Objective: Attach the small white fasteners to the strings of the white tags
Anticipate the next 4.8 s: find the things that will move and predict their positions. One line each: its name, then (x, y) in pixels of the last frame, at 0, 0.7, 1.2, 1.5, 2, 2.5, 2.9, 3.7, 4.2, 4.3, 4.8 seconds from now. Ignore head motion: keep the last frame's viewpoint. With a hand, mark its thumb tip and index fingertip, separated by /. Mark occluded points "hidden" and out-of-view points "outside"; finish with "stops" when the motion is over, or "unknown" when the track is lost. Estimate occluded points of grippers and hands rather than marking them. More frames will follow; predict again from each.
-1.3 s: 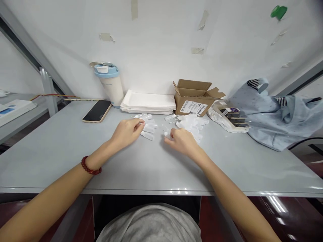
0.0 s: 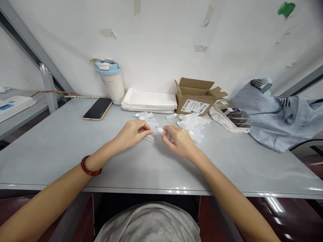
left hand: (153, 131)/(149, 133) (154, 132)/(150, 132) (155, 132)/(150, 131) (155, 132)/(152, 122) (156, 131)/(152, 121) (156, 133)/(154, 123) (155, 134)/(154, 123) (154, 130)/(155, 129) (154, 131)/(154, 134) (154, 131)/(154, 132) (154, 128)/(154, 129)

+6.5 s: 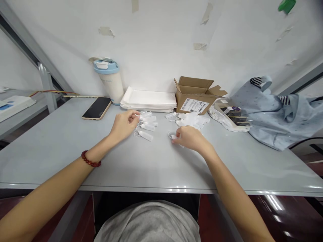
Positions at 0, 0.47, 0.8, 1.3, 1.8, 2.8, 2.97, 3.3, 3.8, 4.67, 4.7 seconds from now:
white tag with string: (175, 138) (169, 133) (168, 133) (167, 132) (166, 132) (165, 134) stops
left hand: (139, 118)/(141, 116) (152, 129)/(155, 124) (152, 130)/(155, 130) (154, 130)/(154, 133) (153, 130)/(156, 135) (155, 132)/(157, 137) (155, 133)/(156, 138) (156, 134)/(156, 140) (156, 137)/(155, 145) (157, 135)/(158, 138) (156, 136)/(158, 139)
right hand: (175, 140)/(179, 141) (167, 134)/(168, 134) (166, 135)/(166, 136) (166, 130)/(162, 133) (166, 130)/(162, 135) (167, 131)/(162, 135) (166, 132)/(163, 136) (165, 132)/(163, 136) (163, 135)/(162, 139) (166, 127)/(167, 138) (166, 127)/(167, 138)

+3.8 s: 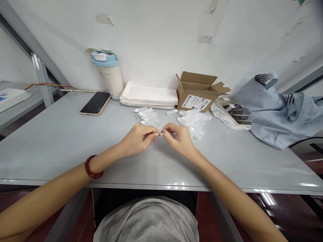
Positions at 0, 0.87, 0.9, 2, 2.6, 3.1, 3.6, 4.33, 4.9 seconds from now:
white tag with string: (164, 134) (165, 132) (165, 133) (167, 131) (166, 136) (168, 135) (157, 116) (148, 126) (148, 126)
left hand: (157, 134)/(156, 142) (158, 132)/(159, 135) (157, 133)/(158, 136) (160, 135)/(162, 137) (161, 137)/(159, 146) (163, 141)/(164, 142) (149, 118)/(148, 125) (142, 121)/(134, 130) (142, 119)/(128, 125)
right hand: (165, 132)/(163, 136) (168, 124)/(169, 135) (168, 124)/(168, 135) (170, 122)/(167, 130) (169, 124)/(166, 132) (171, 123)/(168, 130) (176, 116)/(178, 124) (185, 131)/(189, 133) (179, 128)/(186, 132)

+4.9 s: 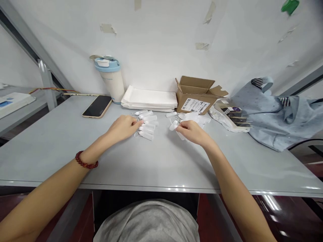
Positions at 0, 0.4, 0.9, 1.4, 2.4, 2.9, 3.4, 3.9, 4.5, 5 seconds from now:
white tag with string: (180, 128) (178, 132) (170, 132) (170, 132) (166, 136) (163, 140) (166, 137) (165, 139) (164, 142) (163, 142)
white tag with string: (181, 136) (178, 142) (169, 149) (161, 154) stops
left hand: (142, 122)/(129, 127) (151, 127)/(143, 135) (156, 128)/(155, 133) (155, 131)/(155, 135) (157, 136)/(158, 139) (157, 140)/(158, 145) (158, 138)/(159, 139) (157, 139)/(158, 142) (158, 142)/(159, 145) (158, 142)/(160, 146)
right hand: (178, 130)/(185, 134) (177, 128)/(177, 135) (170, 132)/(172, 138) (171, 130)/(172, 138) (168, 135)/(167, 142) (166, 140)/(170, 146) (168, 136)/(168, 143) (167, 138)/(167, 145) (166, 141)/(169, 148) (165, 141)/(168, 148)

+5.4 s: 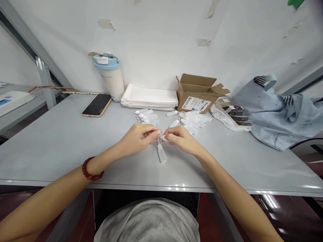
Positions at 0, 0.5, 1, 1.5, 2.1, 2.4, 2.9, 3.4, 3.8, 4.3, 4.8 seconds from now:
white tag with string: (164, 138) (164, 136) (163, 140) (161, 140) (147, 128) (149, 127) hidden hidden hidden hidden hidden
white tag with string: (161, 153) (161, 153) (161, 153) (161, 153) (161, 153) (162, 153) (164, 137) (163, 137) stops
left hand: (159, 133)/(160, 139) (160, 135)/(158, 141) (159, 137)/(157, 145) (159, 136)/(156, 142) (143, 116)/(139, 123) (141, 119)/(141, 120) (149, 120)/(147, 125) (152, 120)/(150, 131) (153, 123)/(152, 128) (155, 127)/(150, 134) (155, 127)/(152, 134)
right hand: (166, 137)/(165, 145) (167, 135)/(166, 143) (165, 139)/(167, 145) (162, 138)/(165, 144) (158, 145)/(175, 149) (158, 154)/(174, 157) (164, 138)/(171, 142) (162, 140)/(171, 143) stops

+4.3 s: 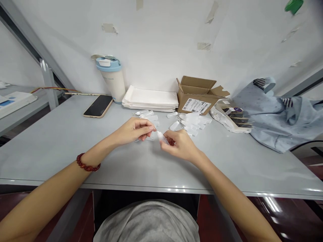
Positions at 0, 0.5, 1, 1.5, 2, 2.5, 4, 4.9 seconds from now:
right hand: (163, 142)/(170, 145) (163, 143)/(170, 146) (163, 142)/(169, 145) (164, 141)/(171, 144) (164, 140)/(170, 144) (163, 137)/(165, 138) (163, 137)/(165, 140) (162, 139)/(164, 141)

